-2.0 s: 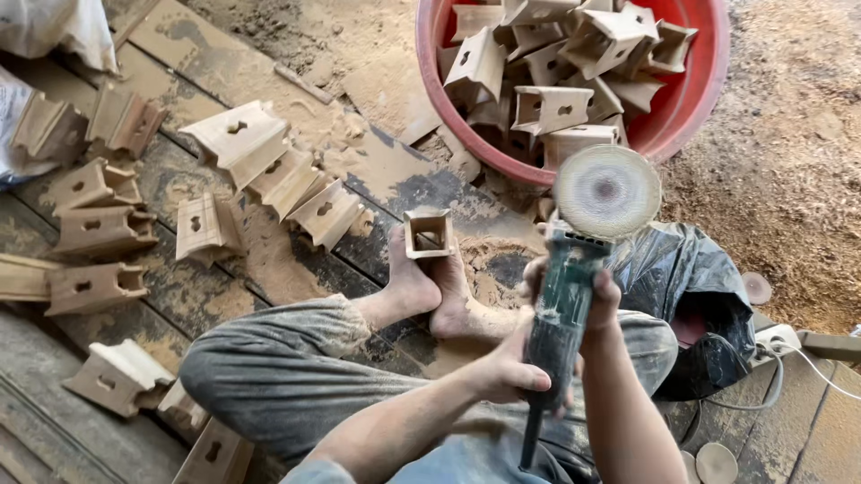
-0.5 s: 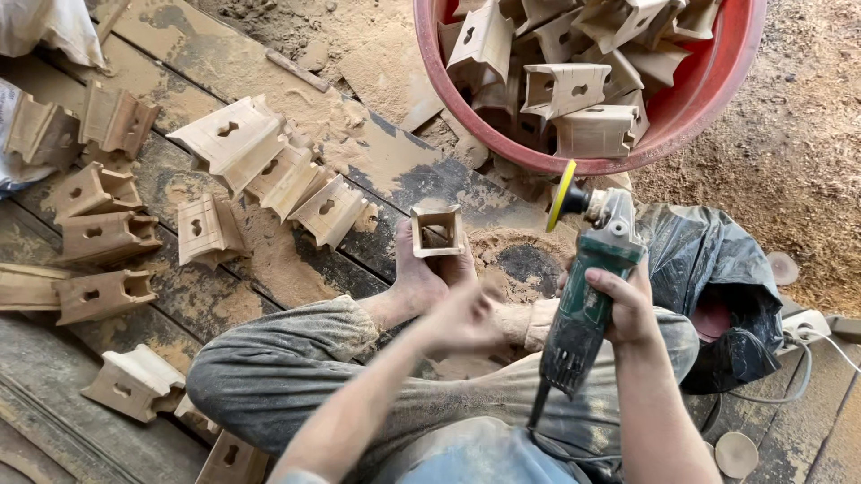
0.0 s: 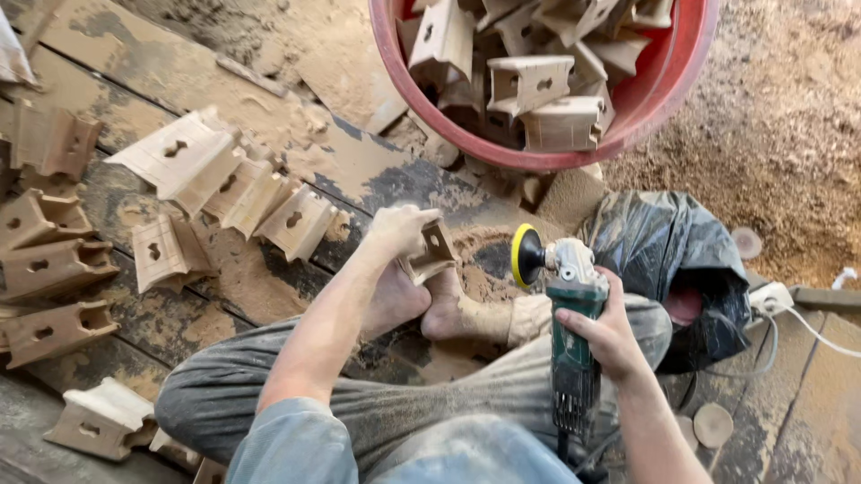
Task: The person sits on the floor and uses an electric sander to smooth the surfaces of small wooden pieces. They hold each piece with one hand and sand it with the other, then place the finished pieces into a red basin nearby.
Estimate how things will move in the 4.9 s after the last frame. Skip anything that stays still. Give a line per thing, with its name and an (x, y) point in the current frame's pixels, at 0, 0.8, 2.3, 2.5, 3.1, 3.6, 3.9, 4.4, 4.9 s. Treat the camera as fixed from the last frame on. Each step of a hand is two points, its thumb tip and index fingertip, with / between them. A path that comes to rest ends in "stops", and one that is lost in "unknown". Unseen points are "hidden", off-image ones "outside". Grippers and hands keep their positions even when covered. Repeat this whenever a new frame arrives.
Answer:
green electric sander with yellow disc: (573, 323) (536, 313) (517, 317) (525, 314) (508, 322) (525, 316) (512, 323) (522, 315) (519, 317)
hollow carved wooden piece: (425, 249) (422, 262) (429, 261) (428, 260) (425, 258) (428, 261) stops
left hand: (418, 235)/(442, 216) (443, 230)/(444, 236) (453, 228)/(450, 242) (450, 229)/(449, 240) (450, 225)/(447, 239) (451, 228)/(447, 238) (453, 227)/(450, 240) (451, 227)/(449, 240) (456, 234)/(452, 245)
right hand: (552, 314)/(589, 270) (510, 325)/(528, 269) (493, 324)/(517, 278) (501, 316)/(528, 274) (487, 324)/(509, 279) (502, 319)/(528, 277) (489, 326)/(512, 280) (502, 318)/(526, 278) (495, 320)/(521, 280)

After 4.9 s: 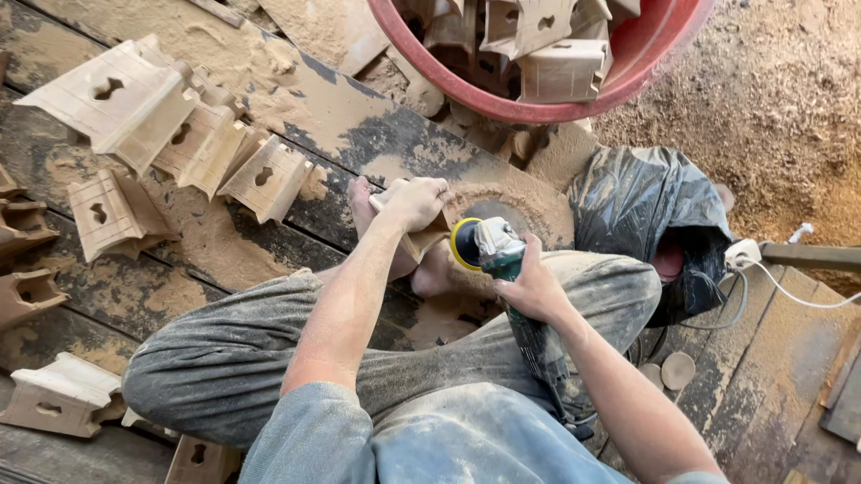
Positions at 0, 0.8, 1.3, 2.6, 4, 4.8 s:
green electric sander with yellow disc: (515, 280) (521, 283) (526, 300) (495, 298) (496, 301) (534, 305)
left hand: (448, 193)/(443, 204) (448, 194)/(449, 191) (440, 182)/(439, 194) (441, 179)/(438, 188) (447, 183)/(441, 193) (421, 216)/(409, 183)
right hand: (491, 284)/(518, 241) (498, 288)/(527, 245) (505, 302)/(533, 253) (472, 303)/(495, 251) (474, 308)/(499, 258) (513, 305)/(548, 258)

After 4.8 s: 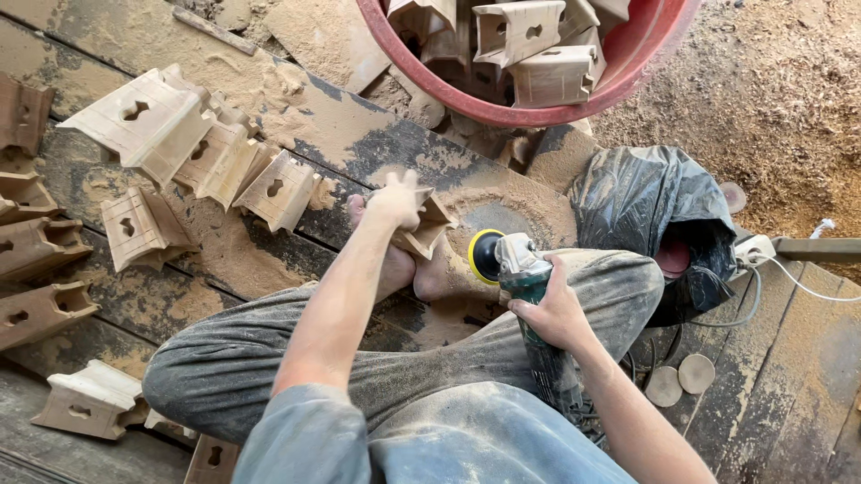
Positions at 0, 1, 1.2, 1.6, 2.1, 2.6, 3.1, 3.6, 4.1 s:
green electric sander with yellow disc: (531, 301) (533, 302) (527, 303) (524, 301) (522, 298) (508, 296) (497, 295) (494, 292) (511, 290)
left hand: (422, 222)/(411, 191) (399, 201)/(405, 184) (400, 205)/(415, 195) (439, 212)/(440, 208) (435, 187)/(441, 191) (443, 184)/(442, 195) (449, 180)/(448, 192) stops
right hand: (510, 300)/(544, 255) (512, 303)/(542, 256) (504, 303)/(535, 255) (505, 304)/(534, 258) (503, 299)/(531, 254) (489, 302)/(513, 252) (478, 304)/(499, 255) (473, 302)/(498, 256) (488, 297)/(519, 252)

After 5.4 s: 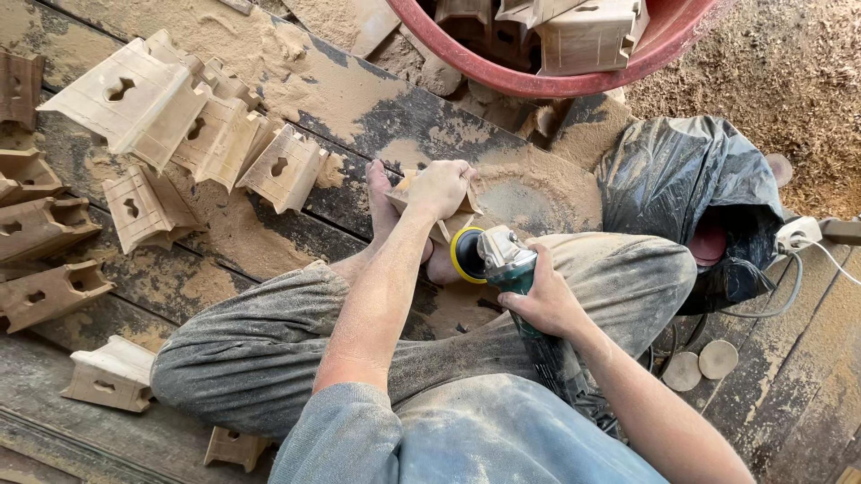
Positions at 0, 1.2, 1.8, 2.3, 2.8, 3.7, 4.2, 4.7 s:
green electric sander with yellow disc: (519, 289) (519, 289) (552, 288) (551, 297) (578, 297) (583, 293) (585, 300) (564, 289)
hollow carved wooden piece: (439, 207) (442, 206) (449, 212) (430, 208) (382, 214) (417, 210) (419, 209) (438, 209)
left hand: (470, 169)/(471, 182) (471, 170)/(472, 185) (436, 164)/(445, 172) (442, 245)/(401, 198) (371, 226)/(381, 223) (438, 230)/(416, 186) (433, 231)/(436, 163) (421, 243)/(419, 189)
right hand: (498, 296)/(528, 250) (501, 296)/(531, 250) (529, 292)/(565, 247) (528, 298)/(566, 250) (555, 290)/(600, 244) (564, 290)/(608, 247) (561, 298)/(605, 256) (542, 290)/(582, 241)

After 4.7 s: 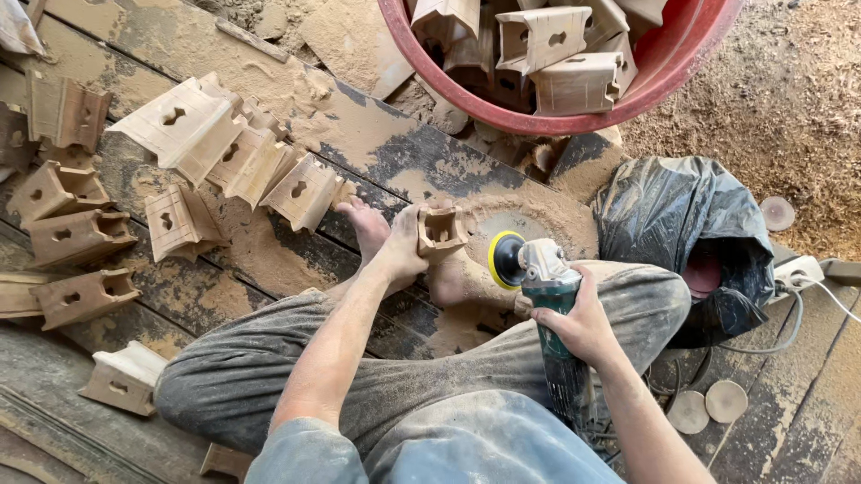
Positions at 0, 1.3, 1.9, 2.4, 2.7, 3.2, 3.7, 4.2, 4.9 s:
green electric sander with yellow disc: (553, 307) (507, 294) (494, 301) (494, 298) (511, 295) (506, 298) (507, 298) (522, 296) (500, 291)
right hand: (532, 306)/(571, 262) (490, 304)/(519, 258) (477, 307)/(505, 258) (474, 308)/(504, 258) (489, 303)/(519, 256) (485, 307)/(514, 260) (487, 303)/(517, 257) (499, 299)/(539, 254) (480, 297)/(511, 249)

